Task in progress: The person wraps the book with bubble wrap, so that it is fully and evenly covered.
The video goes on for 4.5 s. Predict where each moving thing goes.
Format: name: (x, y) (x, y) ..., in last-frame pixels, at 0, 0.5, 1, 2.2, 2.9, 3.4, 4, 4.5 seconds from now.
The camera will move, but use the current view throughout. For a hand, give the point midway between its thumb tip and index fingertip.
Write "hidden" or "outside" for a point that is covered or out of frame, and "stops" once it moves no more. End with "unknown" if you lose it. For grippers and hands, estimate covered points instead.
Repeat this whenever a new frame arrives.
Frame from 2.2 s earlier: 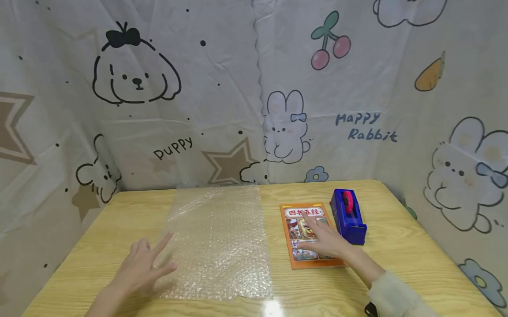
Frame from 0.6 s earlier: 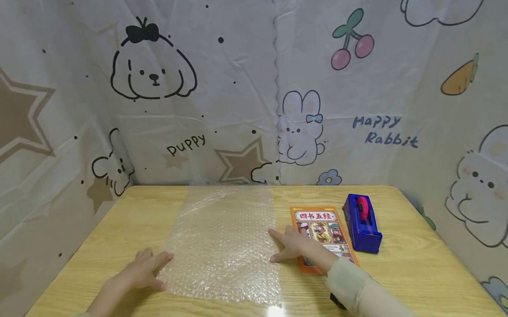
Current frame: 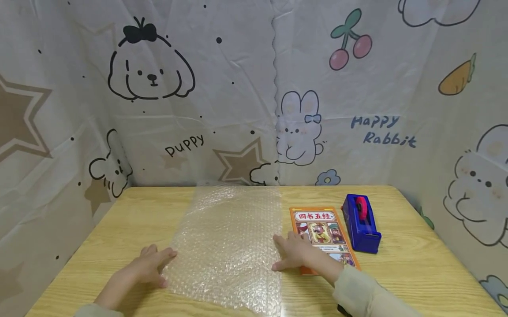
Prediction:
clear bubble wrap sheet: (232, 245) (236, 241) stops
left hand: (174, 266) (178, 258) (180, 253) (186, 248) (233, 245) (269, 244) (301, 250) (301, 251)
right hand: (272, 249) (273, 251) (275, 252) (276, 255) (277, 253) (282, 243) (326, 245) (342, 251)

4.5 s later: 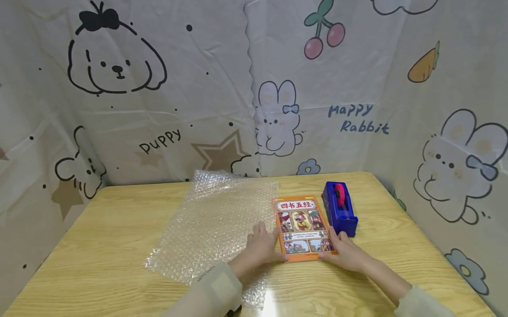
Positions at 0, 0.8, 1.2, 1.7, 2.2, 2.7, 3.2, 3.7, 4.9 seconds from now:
orange illustrated book: (303, 227) (304, 228) (304, 226) (304, 224) (304, 218) (296, 212) (284, 211) (258, 213) (218, 218)
right hand: (321, 238) (320, 241) (320, 241) (321, 240) (320, 238) (316, 220) (305, 214) (279, 214) (237, 217)

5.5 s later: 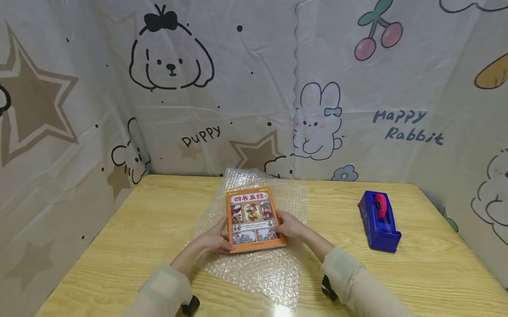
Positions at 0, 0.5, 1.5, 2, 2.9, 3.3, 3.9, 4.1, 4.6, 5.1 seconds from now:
clear bubble wrap sheet: (254, 232) (254, 232) (254, 232) (254, 232) (281, 233) (288, 233) stops
orange illustrated book: (255, 218) (256, 221) (255, 221) (256, 222) (284, 226) (290, 226) stops
left hand: (231, 229) (235, 229) (230, 227) (233, 230) (260, 228) (266, 228) stops
right hand: (272, 218) (274, 218) (275, 219) (276, 226) (305, 235) (311, 234) (315, 236) (314, 254) (312, 287) (311, 283)

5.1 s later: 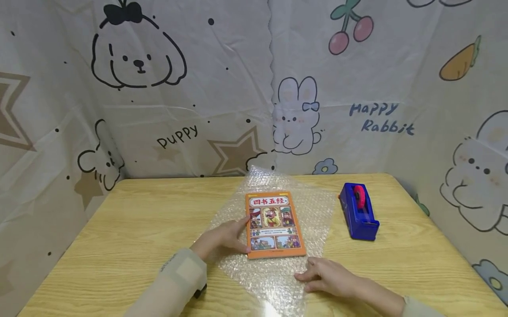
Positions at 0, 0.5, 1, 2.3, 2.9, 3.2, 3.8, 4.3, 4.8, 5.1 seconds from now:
orange illustrated book: (273, 224) (273, 224) (273, 224) (273, 224) (274, 227) (274, 233) (274, 239) stops
left hand: (250, 230) (250, 230) (251, 224) (252, 231) (252, 236) (252, 242) (254, 248) (258, 250) (260, 259) (260, 260)
right hand: (296, 279) (298, 257) (294, 239) (291, 237) (292, 243) (293, 248) (293, 257) (292, 255) (291, 251) (284, 226)

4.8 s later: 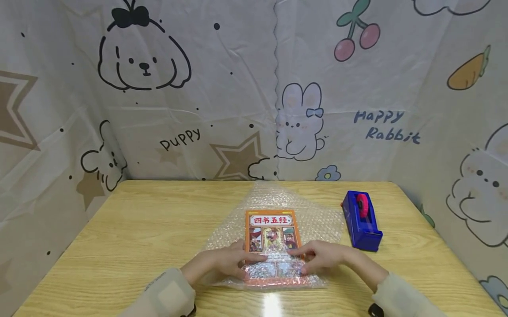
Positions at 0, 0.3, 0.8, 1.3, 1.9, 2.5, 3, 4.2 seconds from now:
left hand: (259, 265) (259, 266) (259, 268) (258, 267) (259, 266) (265, 263) (264, 242) (270, 256)
right hand: (291, 258) (284, 233) (293, 194) (288, 190) (289, 202) (293, 224) (293, 224) (302, 211)

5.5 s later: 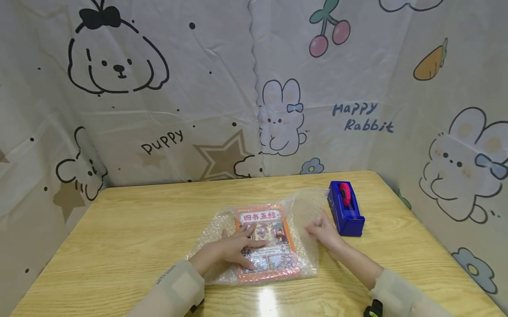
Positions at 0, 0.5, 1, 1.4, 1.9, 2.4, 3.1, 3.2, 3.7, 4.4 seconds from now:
clear bubble wrap sheet: (264, 241) (257, 242) stops
right hand: (312, 214) (283, 217) (268, 223) (263, 230) (264, 231) (266, 214) (262, 211) (262, 209) (261, 211) (272, 238)

